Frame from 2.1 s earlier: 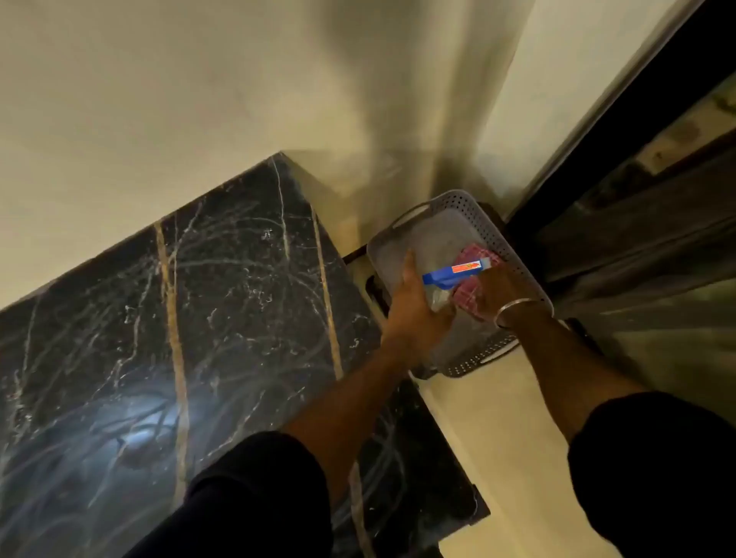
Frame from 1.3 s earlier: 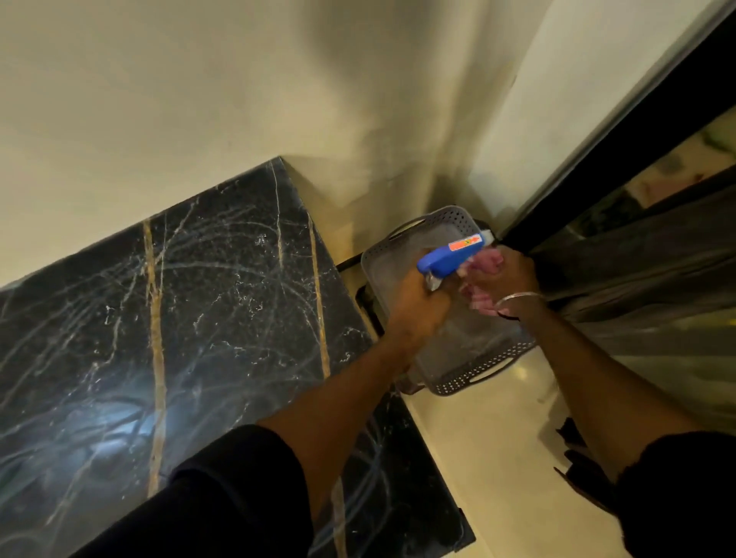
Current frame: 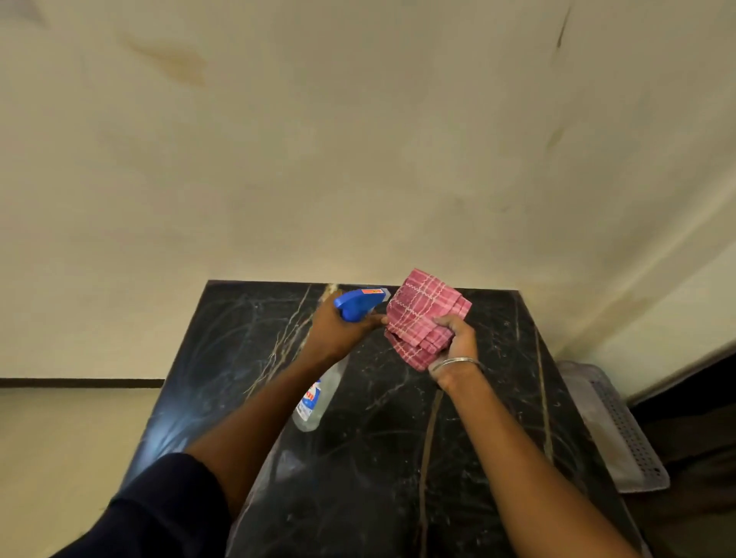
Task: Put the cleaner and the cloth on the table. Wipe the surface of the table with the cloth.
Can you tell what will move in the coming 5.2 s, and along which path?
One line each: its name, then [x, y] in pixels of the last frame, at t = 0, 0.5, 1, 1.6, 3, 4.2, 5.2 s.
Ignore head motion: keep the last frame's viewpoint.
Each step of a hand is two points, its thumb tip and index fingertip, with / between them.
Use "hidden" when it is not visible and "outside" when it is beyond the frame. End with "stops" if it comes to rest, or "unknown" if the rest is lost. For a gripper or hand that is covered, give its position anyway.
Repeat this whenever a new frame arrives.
clear spray cleaner bottle with blue trigger head: [355, 305] [331, 316] [302, 316] [213, 299] [146, 286] [132, 302] [141, 341]
pink checked cloth: [422, 316] [403, 314] [371, 312] [284, 301] [254, 287] [249, 313] [268, 349]
left hand: [386, 317]/[372, 305] [363, 325]/[340, 315] [323, 321]/[312, 316] [232, 303]/[225, 306] [166, 286]/[155, 291] [152, 302]/[141, 308] [161, 344]/[149, 348]
right hand: [430, 318]/[428, 311] [409, 316]/[408, 309] [377, 313]/[374, 307] [283, 299]/[290, 296] [232, 305]/[250, 286] [243, 330]/[253, 311] [269, 351]/[276, 337]

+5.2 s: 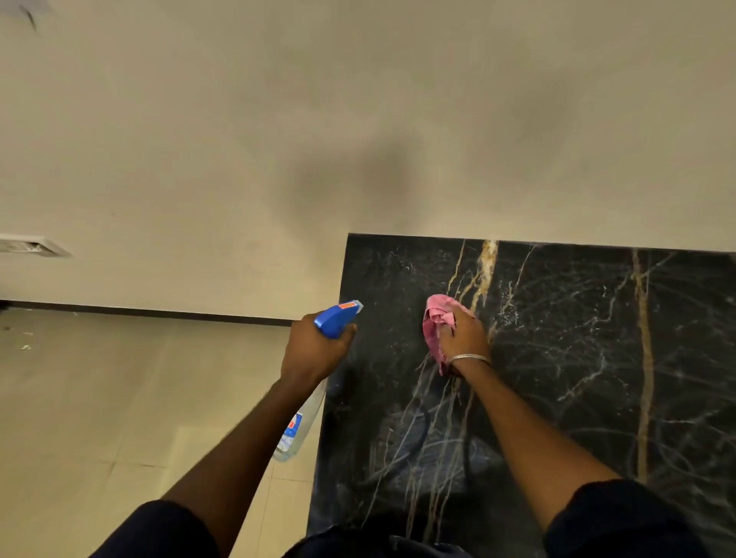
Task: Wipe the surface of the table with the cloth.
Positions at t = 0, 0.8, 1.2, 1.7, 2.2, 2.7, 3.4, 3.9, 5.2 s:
clear spray cleaner bottle with blue trigger head: [333, 321] [370, 372] [337, 376] [285, 381] [278, 376] [282, 385] [281, 398] [281, 409] [281, 441]
pink checked cloth: [438, 322] [441, 370] [452, 367] [362, 358] [447, 342] [385, 376] [359, 401] [368, 417] [398, 481]
left hand: [353, 325]/[342, 329] [386, 382]/[380, 387] [361, 386]/[347, 381] [310, 388]/[297, 385] [304, 383]/[290, 380] [306, 392]/[293, 384] [300, 404]/[288, 404] [300, 417]/[289, 421] [301, 448]/[292, 450]
right hand: [443, 325]/[445, 308] [467, 366]/[450, 360] [461, 368]/[453, 356] [328, 387]/[341, 354] [426, 366]/[440, 338] [376, 400]/[381, 367] [344, 428]/[356, 393] [348, 441]/[368, 409] [375, 500]/[400, 472]

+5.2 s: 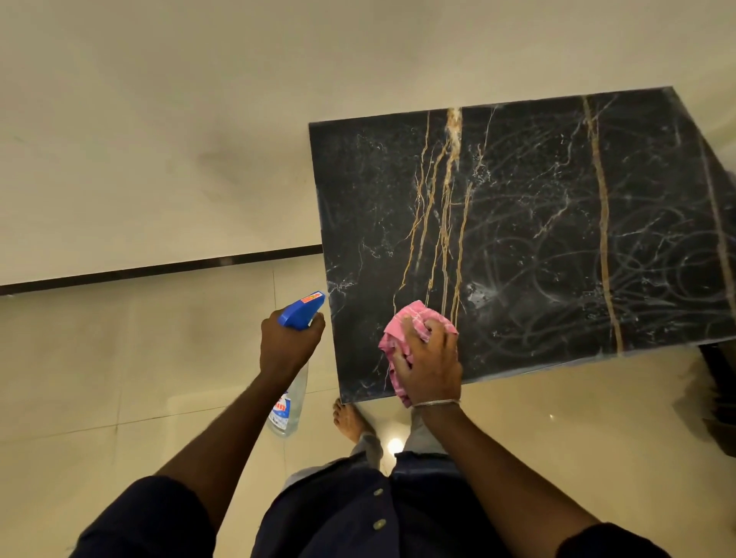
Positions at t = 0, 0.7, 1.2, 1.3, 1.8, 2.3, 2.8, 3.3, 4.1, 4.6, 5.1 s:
clear spray cleaner bottle with blue trigger head: [298, 314] [328, 307] [373, 302] [378, 299] [386, 280] [376, 254] [356, 245] [357, 243] [366, 224] [370, 212] [376, 200]
pink checked cloth: [412, 327] [486, 328] [453, 317] [492, 304] [437, 295] [457, 263] [487, 249] [391, 253] [398, 233] [481, 203] [443, 194]
left hand: [318, 317]/[310, 320] [344, 312]/[332, 315] [389, 308]/[377, 310] [393, 305]/[380, 307] [400, 290]/[385, 288] [387, 265]/[373, 261] [369, 255]/[354, 252] [372, 250]/[357, 249] [381, 232]/[365, 230] [381, 221]/[369, 221] [388, 209]/[376, 208]
right hand: [396, 344]/[411, 322] [471, 348]/[483, 325] [448, 350]/[447, 320] [482, 332]/[487, 305] [426, 327]/[424, 297] [441, 293]/[447, 267] [477, 266]/[480, 242] [377, 282]/[375, 257] [390, 266]/[384, 241] [465, 219]/[476, 202] [437, 214]/[436, 192]

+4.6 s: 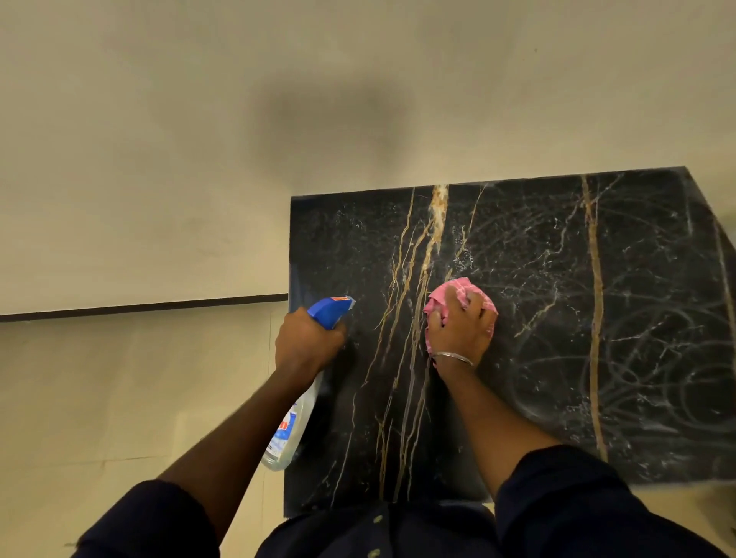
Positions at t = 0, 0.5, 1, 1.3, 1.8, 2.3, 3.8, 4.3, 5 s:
clear spray cleaner bottle with blue trigger head: [328, 312] [337, 298] [345, 285] [340, 272] [333, 267] [334, 252] [333, 219] [350, 216] [374, 216]
pink checked cloth: [457, 297] [416, 285] [398, 276] [434, 266] [388, 251] [466, 233] [449, 195] [415, 197] [432, 200]
left hand: [339, 322]/[327, 320] [348, 309]/[337, 305] [357, 297]/[347, 293] [351, 285]/[341, 281] [344, 279]/[333, 276] [345, 264]/[334, 259] [344, 229]/[333, 222] [359, 229]/[350, 225] [383, 229]/[372, 227]
right hand: [438, 313]/[452, 294] [407, 307]/[409, 282] [386, 300]/[392, 277] [425, 288]/[429, 265] [377, 275]/[383, 254] [450, 247]/[462, 232] [436, 208]/[447, 192] [412, 214]/[410, 192] [426, 219]/[425, 196]

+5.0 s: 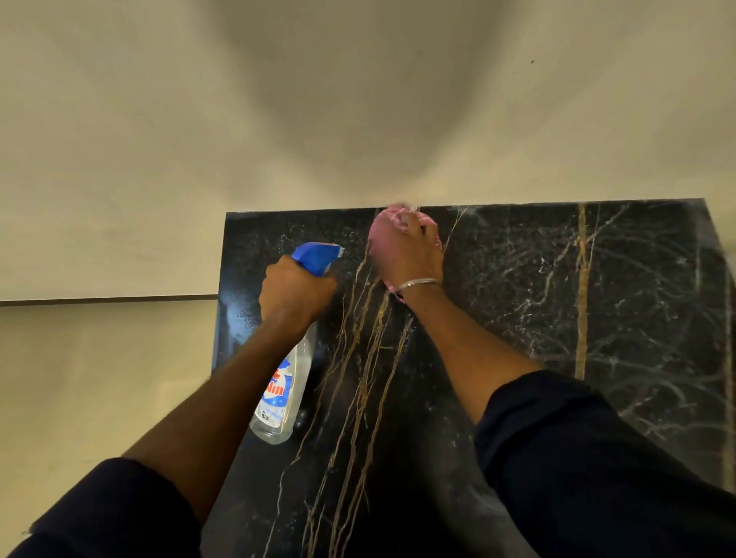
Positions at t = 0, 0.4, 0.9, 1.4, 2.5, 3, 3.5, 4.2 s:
clear spray cleaner bottle with blue trigger head: [315, 258] [323, 261] [336, 272] [346, 292] [334, 298] [343, 309] [346, 321] [351, 341]
pink checked cloth: [396, 229] [474, 224] [441, 230] [387, 270] [401, 292] [466, 293] [470, 314] [400, 336]
left hand: [325, 275]/[312, 271] [333, 278]/[321, 276] [348, 290]/[335, 286] [360, 307]/[356, 310] [349, 316]/[339, 316] [357, 329]/[343, 325] [360, 341]/[347, 336] [365, 362]/[352, 358]
right hand: [387, 252]/[389, 222] [468, 234]/[477, 208] [437, 244]/[434, 214] [374, 297]/[384, 268] [394, 314]/[394, 281] [450, 318]/[463, 289] [463, 336]/[467, 302] [391, 374]/[397, 328]

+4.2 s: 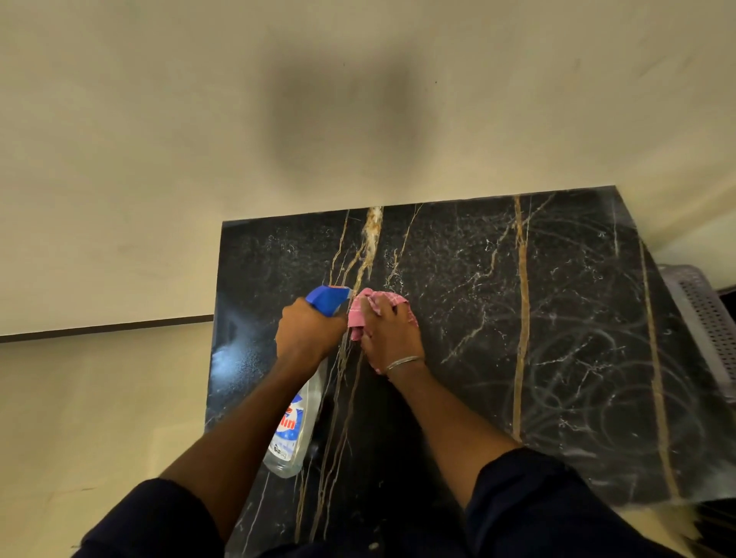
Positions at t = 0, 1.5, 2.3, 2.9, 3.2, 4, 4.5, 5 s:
clear spray cleaner bottle with blue trigger head: [325, 300] [352, 312] [332, 338] [347, 327] [357, 327] [337, 356] [334, 364] [338, 387]
pink checked cloth: [370, 307] [390, 319] [372, 345] [467, 338] [415, 346] [410, 365] [467, 379] [382, 411]
left hand: [338, 317]/[327, 315] [364, 326]/[351, 328] [343, 352]/[330, 348] [356, 342]/[341, 335] [367, 343]/[353, 339] [347, 372]/[331, 364] [343, 383]/[328, 375] [347, 402]/[332, 397]
right hand: [365, 340]/[368, 301] [373, 352]/[382, 314] [358, 377]/[367, 341] [453, 358]/[470, 331] [398, 377]/[412, 341] [393, 394]/[409, 358] [453, 401]/[467, 369] [371, 446]/[377, 405]

